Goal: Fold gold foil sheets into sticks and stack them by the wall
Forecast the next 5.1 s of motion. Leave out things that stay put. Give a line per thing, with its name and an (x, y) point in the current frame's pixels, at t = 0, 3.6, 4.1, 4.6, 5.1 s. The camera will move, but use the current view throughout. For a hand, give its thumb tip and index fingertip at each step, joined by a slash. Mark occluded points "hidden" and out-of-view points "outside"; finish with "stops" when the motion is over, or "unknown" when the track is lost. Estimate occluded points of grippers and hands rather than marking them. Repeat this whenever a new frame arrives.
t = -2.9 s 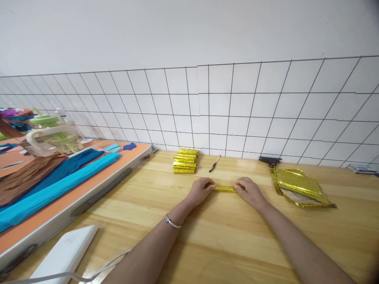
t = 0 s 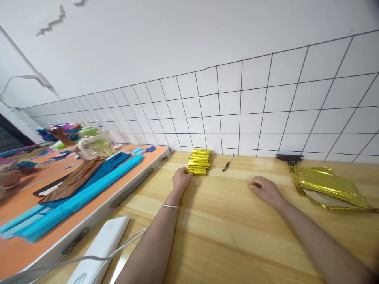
paper-backed gold foil sheet: (327, 184) (314, 182) (253, 175) (229, 193) (235, 198)
left hand: (191, 173)/(189, 175) (203, 165)/(202, 162) (234, 180)/(234, 172) (224, 187)/(225, 180) (234, 193)/(234, 194)
right hand: (252, 186)/(252, 188) (305, 180)/(316, 183) (262, 168)/(259, 167) (252, 187)/(247, 174) (252, 205)/(252, 206)

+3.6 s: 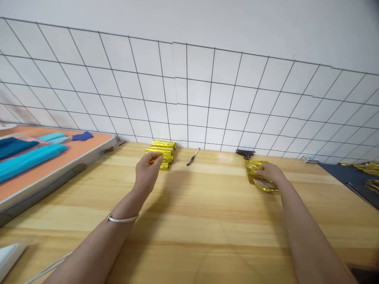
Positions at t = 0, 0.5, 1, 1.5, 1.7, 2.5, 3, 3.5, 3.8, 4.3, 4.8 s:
paper-backed gold foil sheet: (261, 172) (216, 169) (191, 188) (196, 193) (198, 201) (196, 192) (198, 183) (205, 175) (201, 174) (198, 171) (198, 172)
left hand: (162, 158)/(162, 155) (197, 174)/(197, 165) (187, 181)/(188, 174) (196, 187)/(197, 188) (197, 192)/(197, 193) (183, 187)/(183, 183) (190, 174)/(186, 173) (192, 168)/(186, 169) (187, 165)/(187, 169) (173, 160)/(176, 170) (173, 161)/(173, 173)
right hand: (255, 170)/(261, 172) (224, 162)/(221, 160) (214, 179)/(211, 167) (213, 197)/(212, 198) (213, 205)/(215, 205) (212, 189)/(213, 182) (210, 181)/(210, 173) (218, 165)/(220, 169) (218, 164)/(218, 168) (214, 166)/(214, 162) (217, 164)/(219, 172)

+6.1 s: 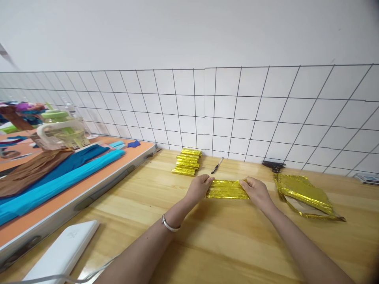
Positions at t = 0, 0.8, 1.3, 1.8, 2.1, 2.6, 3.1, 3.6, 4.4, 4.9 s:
paper-backed gold foil sheet: (227, 189) (227, 201) (227, 200) (226, 199) (225, 198) (222, 200) hidden hidden (225, 199) (225, 199)
left hand: (213, 178)/(208, 187) (218, 197)/(217, 199) (232, 216)/(225, 202) (245, 234)/(232, 200) (241, 232)/(235, 202) (222, 232)/(220, 205) (227, 200)/(227, 189) (229, 204)/(226, 189) (229, 207)/(226, 192) (227, 208)/(226, 192)
right hand: (241, 181)/(247, 191) (238, 194)/(242, 195) (239, 193)/(244, 195) (236, 192)/(235, 189) (220, 202)/(215, 194) (220, 211)/(220, 194) (222, 209)/(222, 192) (226, 208)/(224, 190) (228, 210)/(223, 194) (225, 214)/(223, 193)

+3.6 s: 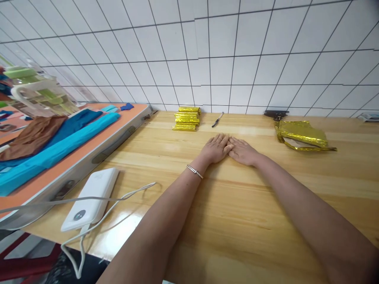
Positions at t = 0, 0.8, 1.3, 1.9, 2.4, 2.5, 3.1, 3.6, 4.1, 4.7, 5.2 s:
left hand: (231, 146)/(228, 136) (231, 150)/(228, 139) (230, 152)/(228, 139) (229, 153)/(229, 140) (227, 158)/(227, 144) (226, 160)/(227, 145) (227, 161)/(227, 147) (223, 144)/(221, 147) (225, 145)/(226, 140) stops

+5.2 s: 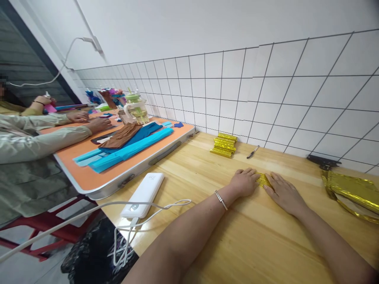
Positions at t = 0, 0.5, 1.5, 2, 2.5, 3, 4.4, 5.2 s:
left hand: (259, 183)/(261, 177) (259, 182)/(261, 176) (257, 183)/(257, 172) (258, 184)/(254, 171) (259, 185)/(261, 173) (262, 191)/(264, 179) (258, 187)/(255, 188) (263, 186)/(260, 187)
right hand: (266, 188)/(267, 175) (269, 186)/(268, 175) (283, 190)/(279, 176) (284, 190)/(278, 178) (285, 190)/(278, 179) (269, 195)/(263, 179) (275, 190)/(271, 191) (275, 185)/(273, 188)

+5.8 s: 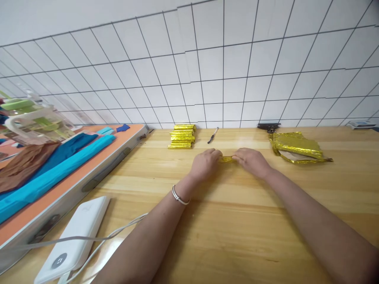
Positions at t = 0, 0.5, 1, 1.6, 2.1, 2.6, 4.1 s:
paper-backed gold foil sheet: (226, 159) (224, 161) (226, 165) (226, 167) (225, 166) (225, 165) (222, 167)
left hand: (219, 157)/(220, 158) (213, 152)/(212, 155) (212, 159)/(212, 160) (212, 159)/(210, 160) (211, 160)/(210, 161) (209, 159)/(211, 160) (215, 174)/(217, 162)
right hand: (234, 158)/(235, 160) (239, 153)/(239, 158) (239, 157)/(242, 161) (239, 160)/(242, 163) (239, 161)/(242, 161) (240, 160)/(242, 160) (231, 171)/(225, 162)

